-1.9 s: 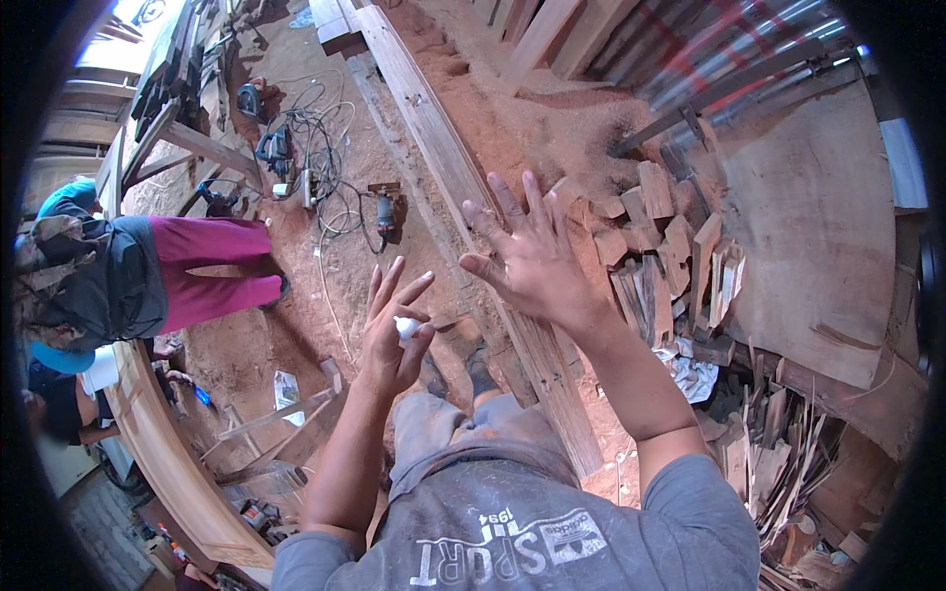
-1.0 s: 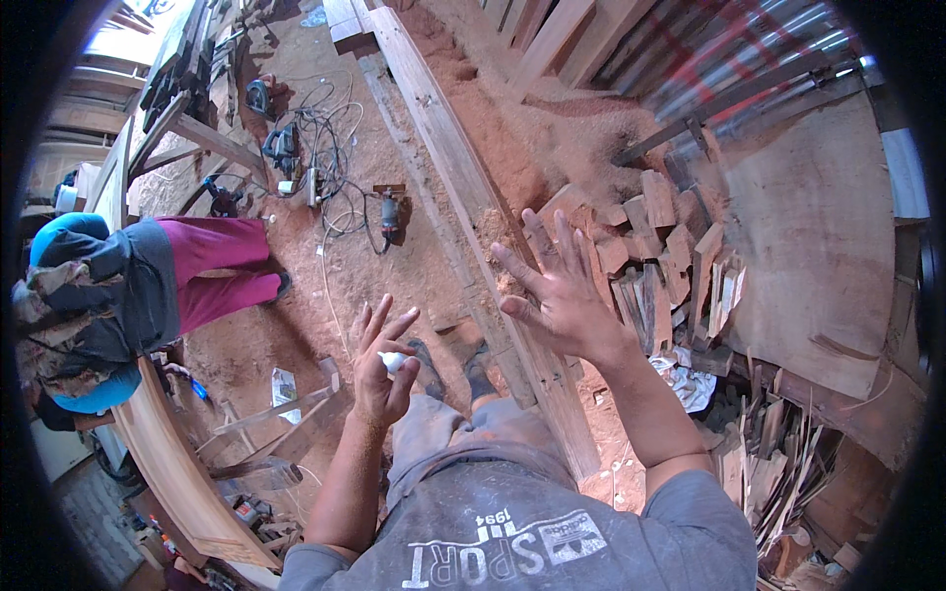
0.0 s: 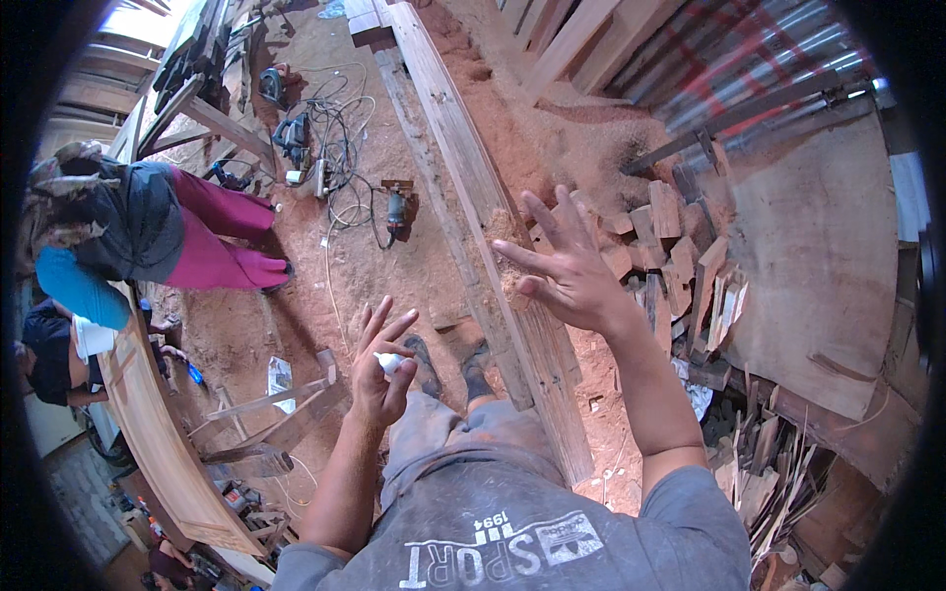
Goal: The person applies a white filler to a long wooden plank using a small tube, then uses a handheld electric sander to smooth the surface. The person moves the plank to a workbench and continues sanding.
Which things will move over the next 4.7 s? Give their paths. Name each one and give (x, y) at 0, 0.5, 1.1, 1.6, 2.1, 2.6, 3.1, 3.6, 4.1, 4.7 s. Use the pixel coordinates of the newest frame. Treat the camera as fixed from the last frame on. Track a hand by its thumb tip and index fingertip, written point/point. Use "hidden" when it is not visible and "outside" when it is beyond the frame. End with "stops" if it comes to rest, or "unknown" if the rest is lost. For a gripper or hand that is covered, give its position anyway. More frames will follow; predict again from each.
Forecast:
small white glue bottle: (389, 362) (386, 362) (387, 368) (385, 367) (383, 370) (384, 373) (382, 376) stops
left hand: (413, 355)/(411, 355) (412, 356)/(409, 354) (411, 361)/(410, 363) (408, 360)/(407, 360) (405, 362)/(406, 363) (405, 365)/(406, 366) (404, 369)/(406, 368) stops
right hand: (517, 296)/(506, 248) (499, 288)/(497, 231) (483, 275)/(499, 211) (486, 262)/(502, 198) (498, 268)/(511, 204) (493, 265)/(509, 198) (500, 270)/(517, 198) (503, 294)/(522, 217) (504, 309)/(512, 238) (503, 302)/(509, 232)

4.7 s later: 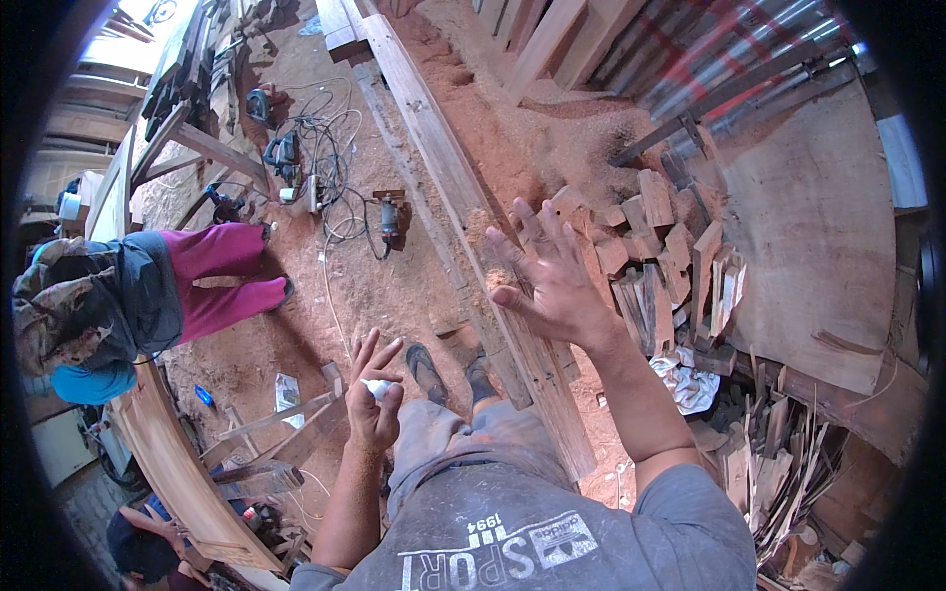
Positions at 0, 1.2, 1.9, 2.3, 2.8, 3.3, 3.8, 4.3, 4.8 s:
small white glue bottle: (377, 389) (375, 393) (391, 385) (417, 372) (433, 325) (511, 281) (538, 228) (532, 228) (526, 223)
left hand: (397, 380)/(401, 379) (393, 384)/(398, 384) (413, 378)/(413, 379) (439, 369)/(436, 367) (457, 321)/(464, 308) (520, 311)/(491, 252) (543, 337)/(476, 282) stops
right hand: (490, 302)/(492, 233) (470, 279)/(484, 207) unknown

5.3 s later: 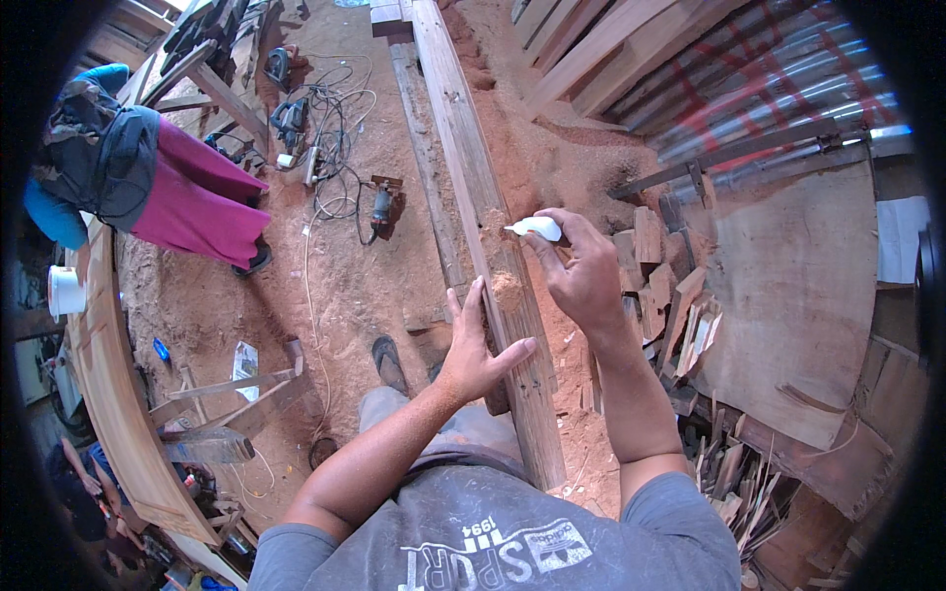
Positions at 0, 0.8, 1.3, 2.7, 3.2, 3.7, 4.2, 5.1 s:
small white glue bottle: (538, 228) (537, 217) (537, 221) (534, 220) (532, 216) (535, 217) (541, 236) (572, 241)
right hand: (533, 236)/(543, 214) (530, 223)/(540, 202) (530, 228)/(539, 208) (527, 229)/(537, 208) (526, 226)/(538, 206) (530, 227)/(540, 205) (534, 246)/(543, 222) (575, 245)/(575, 237)

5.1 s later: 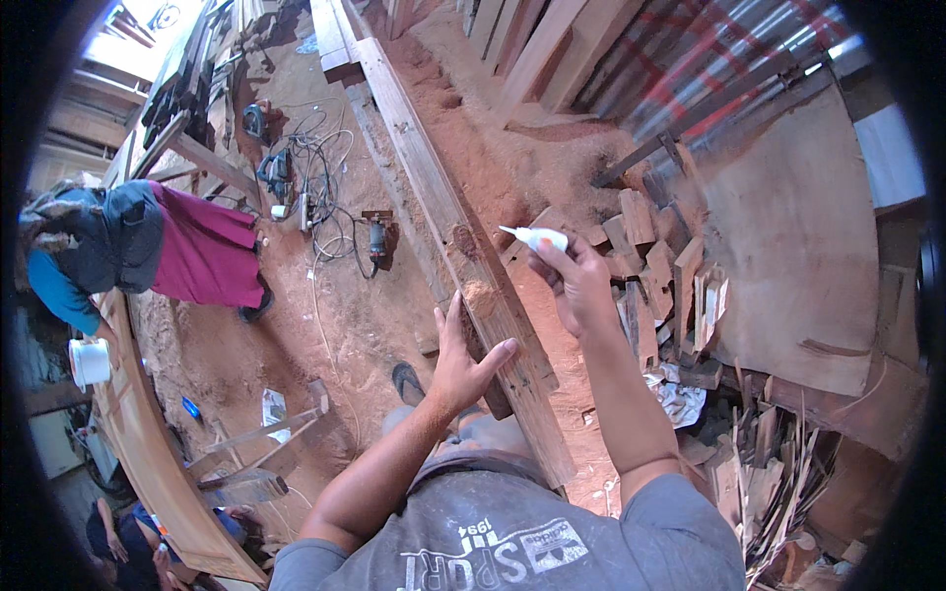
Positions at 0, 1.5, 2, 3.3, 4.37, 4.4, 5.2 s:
small white glue bottle: (541, 239) (567, 410) (557, 398) (573, 421) (616, 407) (613, 411) (621, 420)
left hand: (512, 345)/(457, 294) (531, 332)/(466, 301) (442, 272)/(462, 257) (419, 306)/(443, 289) (391, 311)/(411, 303) (390, 311)/(410, 304) (386, 252)/(412, 242)
right hand: (543, 243)/(545, 235) (574, 410)/(542, 415) (566, 404)/(528, 415) (571, 426)/(563, 419) (604, 413)/(625, 402) (602, 415)/(624, 405) (605, 430)/(631, 413)

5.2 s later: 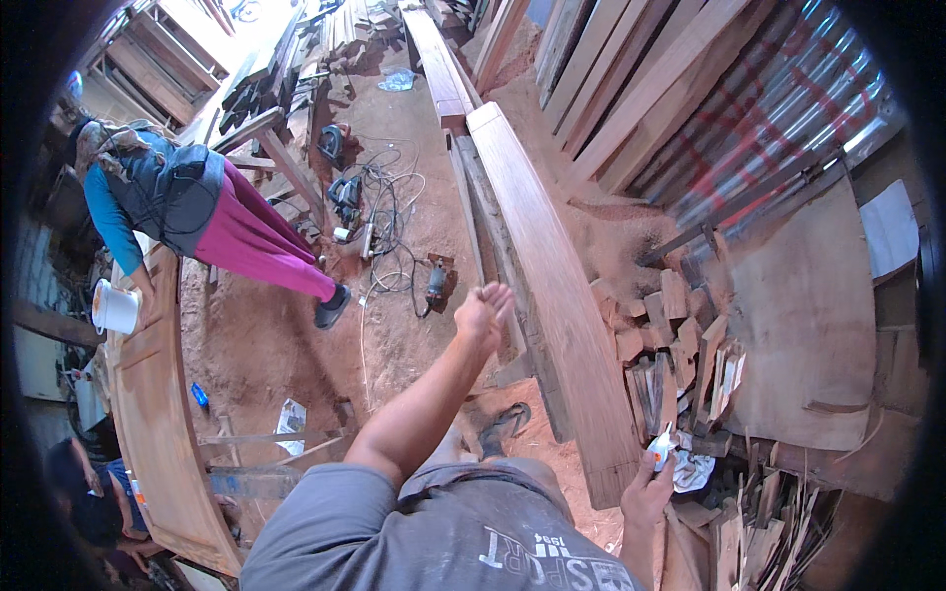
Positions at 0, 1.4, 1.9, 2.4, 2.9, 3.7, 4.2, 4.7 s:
small white glue bottle: (661, 448) (654, 419) (617, 432) (598, 397) (630, 397) (648, 434) (663, 405) (638, 378)
long wooden plank: (559, 272) (538, 216) (555, 276) stops
left hand: (475, 288)/(497, 284) (461, 228)/(478, 221) (430, 254)/(445, 244) (458, 262)/(478, 255) (583, 307)/(598, 330) (617, 351)/(616, 372) (621, 356)/(630, 353) (551, 402)/(558, 368)
right hand: (649, 454)/(667, 445) (640, 417)/(656, 415) (605, 425)/(625, 420) (588, 391)/(608, 382) (622, 396)/(619, 391) (642, 434)/(633, 430) (657, 406)/(658, 397) (626, 382)/(625, 371)

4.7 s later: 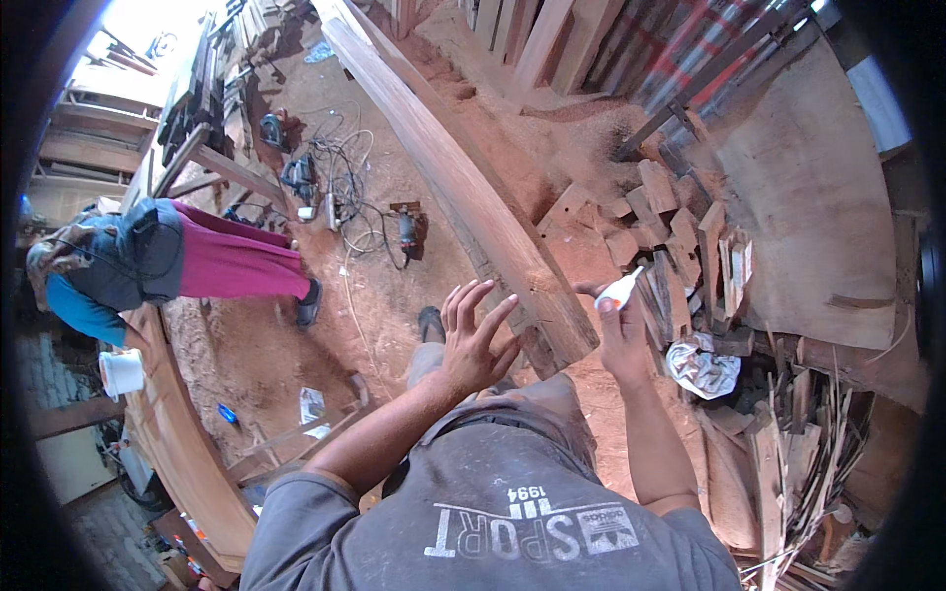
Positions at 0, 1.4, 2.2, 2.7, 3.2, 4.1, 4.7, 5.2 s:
small white glue bottle: (616, 293) (577, 270) (580, 278) (563, 258) (578, 268) (578, 279) stops
left hand: (521, 338)/(516, 298) (565, 342)/(525, 288) (566, 344)/(530, 289) (562, 340)/(525, 285) (561, 343)/(526, 285) (556, 342)/(528, 287) stops
right hand: (602, 300)/(599, 286) (564, 284)/(559, 253) (568, 293)/(560, 273) (552, 276)/(549, 241) (565, 286)/(559, 250) (567, 298)/(559, 276) (559, 297)/(552, 273) (562, 304)/(555, 276)

